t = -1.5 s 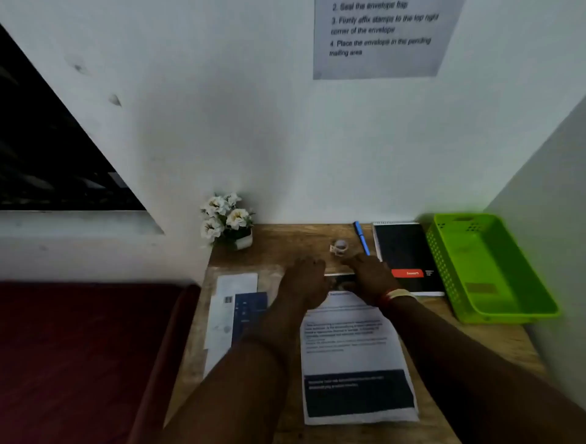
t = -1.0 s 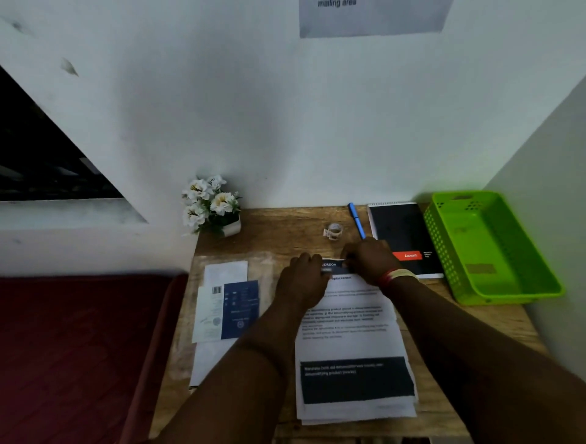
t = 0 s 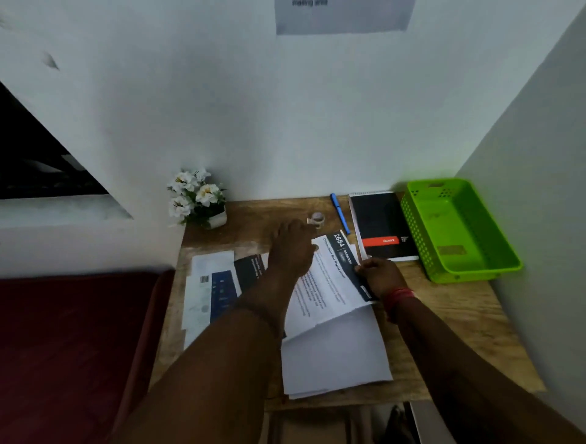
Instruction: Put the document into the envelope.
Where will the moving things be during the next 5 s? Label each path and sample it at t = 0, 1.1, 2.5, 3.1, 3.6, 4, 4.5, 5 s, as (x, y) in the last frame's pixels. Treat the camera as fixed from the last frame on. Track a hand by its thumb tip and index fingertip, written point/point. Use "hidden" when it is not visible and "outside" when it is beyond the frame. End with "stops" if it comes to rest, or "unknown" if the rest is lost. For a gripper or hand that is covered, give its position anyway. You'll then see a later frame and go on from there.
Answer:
printed document with black bands: (309, 288) (275, 291) (272, 283) (273, 273) (276, 278) (307, 284) (315, 285) (305, 289)
left hand: (317, 245)/(314, 230) (313, 280)/(321, 261) (310, 283)/(315, 265) (312, 280)/(306, 257) (320, 283)/(313, 260) (323, 275)/(320, 250) (326, 278)/(314, 260) (308, 257)/(316, 253)
right hand: (354, 270)/(357, 278) (323, 270)/(326, 269) (326, 283)/(315, 274) (314, 262)/(314, 253) (319, 258)/(319, 248) (321, 249)/(327, 249) (329, 247)/(331, 242) (313, 267)/(312, 256)

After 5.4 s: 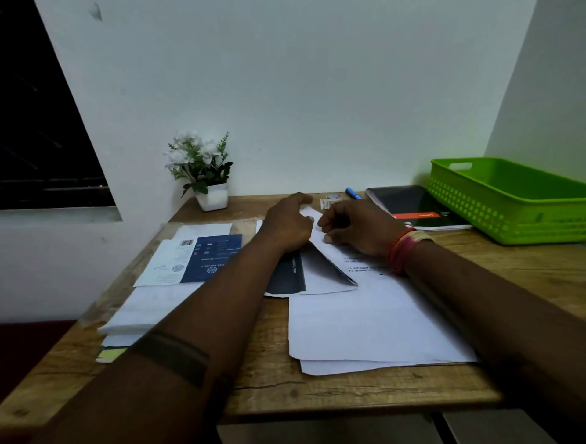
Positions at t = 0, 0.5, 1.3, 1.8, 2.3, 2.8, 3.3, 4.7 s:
printed document with black bands: (316, 256) (319, 262) (324, 261) (324, 259) (325, 259) (335, 260) (354, 266) (320, 254)
left hand: (308, 218)/(311, 199) (319, 234)/(311, 238) (314, 238)/(316, 219) (313, 238)/(316, 223) (315, 240)/(315, 228) (326, 237)/(319, 239) (352, 242)/(342, 221) (299, 210)/(303, 193)
right hand: (326, 238)/(322, 227) (331, 230)/(330, 225) (345, 274)/(348, 255) (344, 248)/(333, 253) (339, 222)/(342, 237) (339, 215)/(335, 216) (348, 208)/(351, 207) (326, 233)/(321, 228)

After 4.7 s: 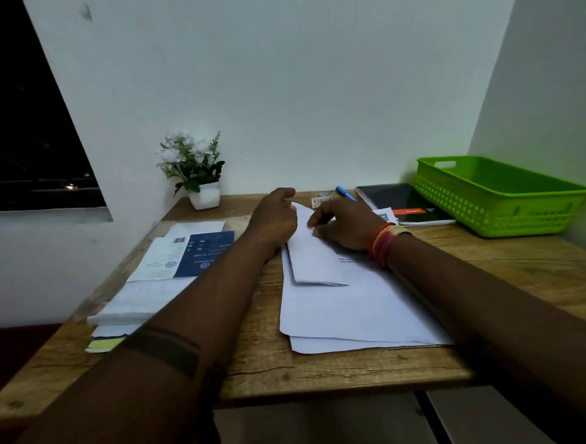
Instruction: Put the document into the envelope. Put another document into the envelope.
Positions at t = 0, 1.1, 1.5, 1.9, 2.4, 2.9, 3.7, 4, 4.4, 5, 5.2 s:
printed document with black bands: (311, 249) (321, 260) (321, 260) (322, 267) (318, 267) (317, 263) (329, 279) (259, 339) stops
white envelope: (142, 297) (142, 297) (142, 297) (142, 297) (142, 297) (142, 297) (142, 297) (142, 297) (142, 297) (135, 304) (106, 274)
left hand: (290, 207)/(294, 191) (308, 233)/(308, 219) (308, 233)/(307, 217) (305, 233)/(307, 217) (305, 233)/(307, 217) (306, 233)/(307, 217) (307, 228)/(307, 223) (298, 215)/(300, 224) (174, 260)/(176, 277) (112, 294)/(127, 272) (77, 272)/(55, 275)
right hand: (317, 229)/(312, 224) (316, 228)/(323, 226) (318, 230)/(334, 229) (330, 258)/(342, 248) (340, 270)/(328, 243) (339, 227)/(317, 224) (340, 266)/(335, 242) (337, 246)/(330, 242) (237, 298)/(232, 288) (145, 306)/(150, 299) (138, 254)/(143, 261)

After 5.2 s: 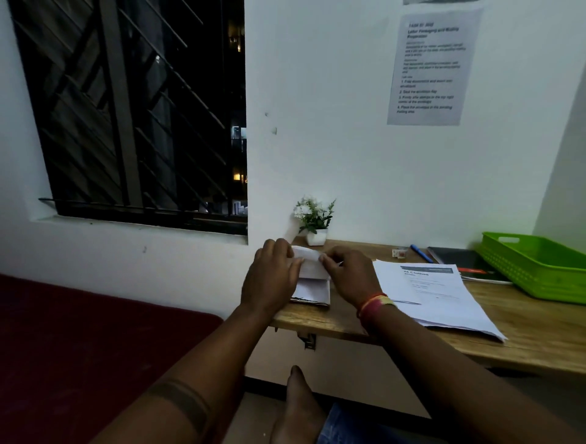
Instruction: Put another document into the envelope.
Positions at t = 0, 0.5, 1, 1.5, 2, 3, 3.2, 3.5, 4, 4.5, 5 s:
printed document with black bands: (396, 284) (396, 284) (396, 284) (396, 284) (403, 268) (421, 260) (423, 257) (426, 257) (436, 241) (431, 251) (422, 256)
white envelope: (309, 263) (317, 234) (339, 234) (332, 274) (341, 275) stops
left hand: (301, 259)/(291, 258) (321, 207)/(320, 194) (358, 196)/(362, 177) (397, 278)/(396, 260) (396, 278)/(398, 269) (407, 284)/(393, 275) (406, 284)/(391, 271) (408, 283)/(399, 277) (405, 285)/(393, 271) stops
right hand: (323, 256)/(320, 261) (338, 188)/(323, 189) (378, 205)/(374, 211) (403, 264)/(400, 261) (396, 264)/(390, 258) (413, 259)/(418, 260) (418, 259)/(427, 240) (414, 263)/(408, 259) (434, 243)/(429, 231) (419, 262)/(418, 244) (397, 265)/(406, 256)

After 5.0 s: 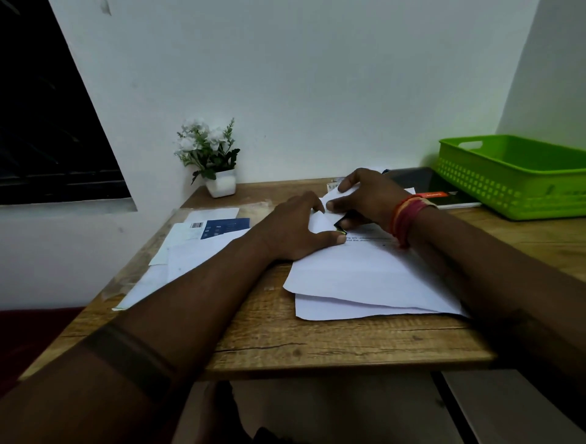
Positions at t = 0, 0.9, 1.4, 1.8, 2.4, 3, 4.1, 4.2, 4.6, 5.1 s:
printed document with black bands: (335, 207) (335, 207) (335, 211) (331, 224) hidden hidden hidden hidden hidden hidden
white envelope: (240, 240) (236, 241) (236, 239) (237, 240) (239, 240) (242, 240) (254, 243) stops
left hand: (344, 235)/(324, 211) (341, 234)/(321, 210) (340, 234)/(319, 211) (342, 236)/(320, 212) (344, 238)/(324, 215) (348, 240)/(326, 215) (341, 229)/(328, 223) (346, 231)/(329, 222) (314, 228)/(321, 212) (313, 229)/(325, 215)
right hand: (329, 207)/(341, 191) (353, 201)/(352, 193) (341, 192)/(339, 197) (330, 215)/(333, 206) (332, 217)/(338, 226) (338, 215)/(350, 209) unknown

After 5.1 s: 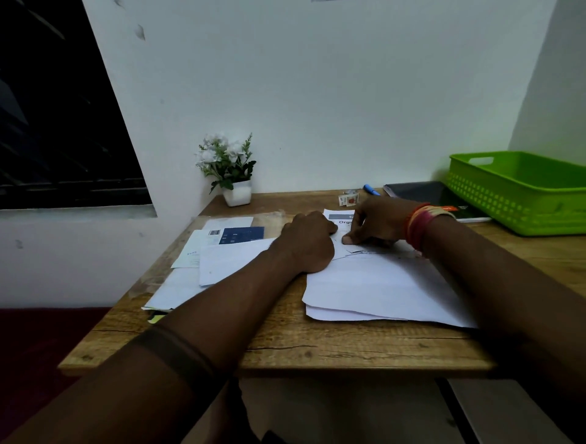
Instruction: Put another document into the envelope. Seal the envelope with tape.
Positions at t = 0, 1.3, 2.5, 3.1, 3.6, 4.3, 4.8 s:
white envelope: (267, 251) (271, 248) (397, 245) (406, 259) (401, 259) (384, 259) (384, 259)
left hand: (324, 239)/(336, 226) (340, 204)/(336, 209) (329, 228)/(332, 224) (363, 256)/(361, 237) (362, 254)/(359, 235) (344, 205)/(345, 209) (339, 202)/(334, 192)
right hand: (341, 239)/(360, 237) (345, 235)/(359, 241) (395, 257)/(367, 224) (378, 258)/(371, 235) (433, 258)/(440, 234) (369, 202)/(364, 188) (348, 196)/(350, 195)

